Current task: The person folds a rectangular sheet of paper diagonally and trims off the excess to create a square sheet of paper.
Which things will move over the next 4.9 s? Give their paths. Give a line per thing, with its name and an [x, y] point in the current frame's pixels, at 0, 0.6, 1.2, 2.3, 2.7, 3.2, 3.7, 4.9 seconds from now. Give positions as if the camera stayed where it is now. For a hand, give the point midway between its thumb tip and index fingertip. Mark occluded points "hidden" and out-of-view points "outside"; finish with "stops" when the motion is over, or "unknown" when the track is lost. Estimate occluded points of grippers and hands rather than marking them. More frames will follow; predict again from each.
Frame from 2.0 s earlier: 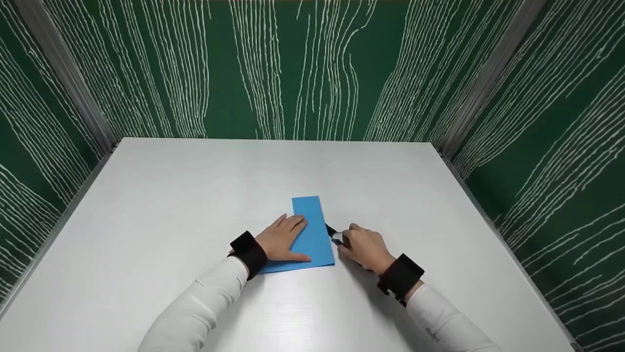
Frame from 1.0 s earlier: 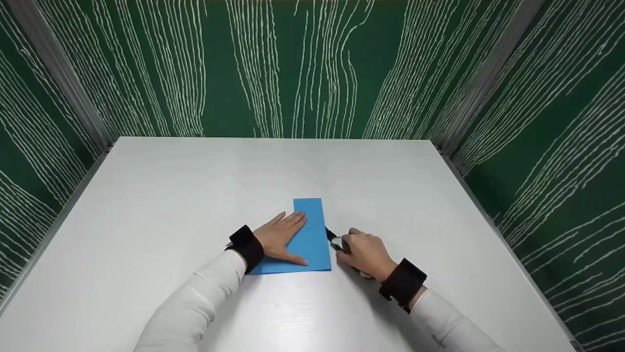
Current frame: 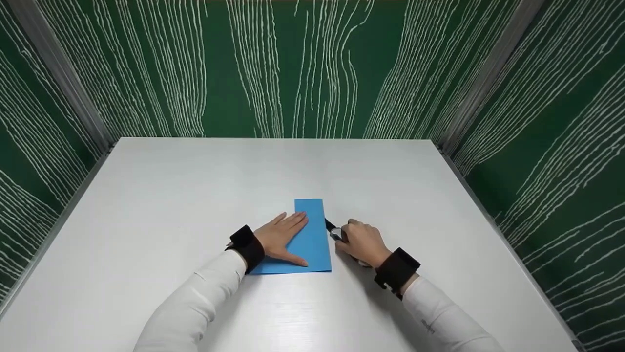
silver and black utility knife: [341, 236] [338, 225] [336, 218] [347, 216] [382, 216] [405, 215] [405, 216] [410, 226]
right hand: [356, 241] [353, 231] [351, 224] [362, 219] [394, 220] [418, 220] [417, 220] [344, 221]

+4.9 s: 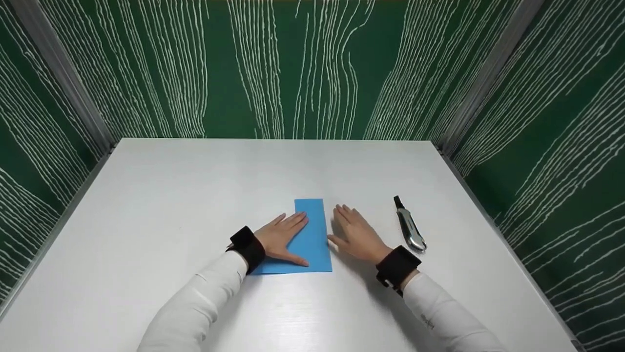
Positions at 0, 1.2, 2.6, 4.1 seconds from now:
narrow blue paper strip: [312, 234] [312, 234] hidden [358, 232]
left hand: [320, 239] [317, 239] [301, 246] unknown
right hand: [344, 221] [315, 249] unknown

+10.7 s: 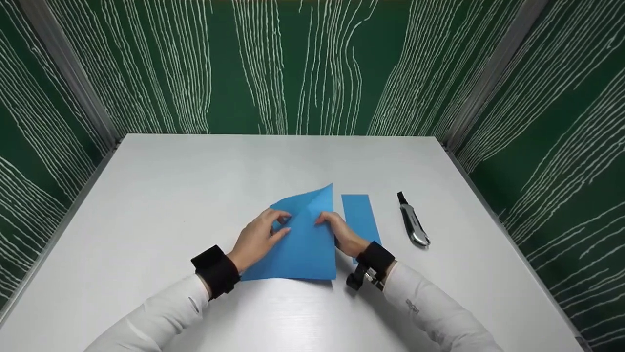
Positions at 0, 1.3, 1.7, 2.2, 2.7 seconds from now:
left hand: [303, 222] [298, 232] [297, 231] [292, 232] [287, 239]

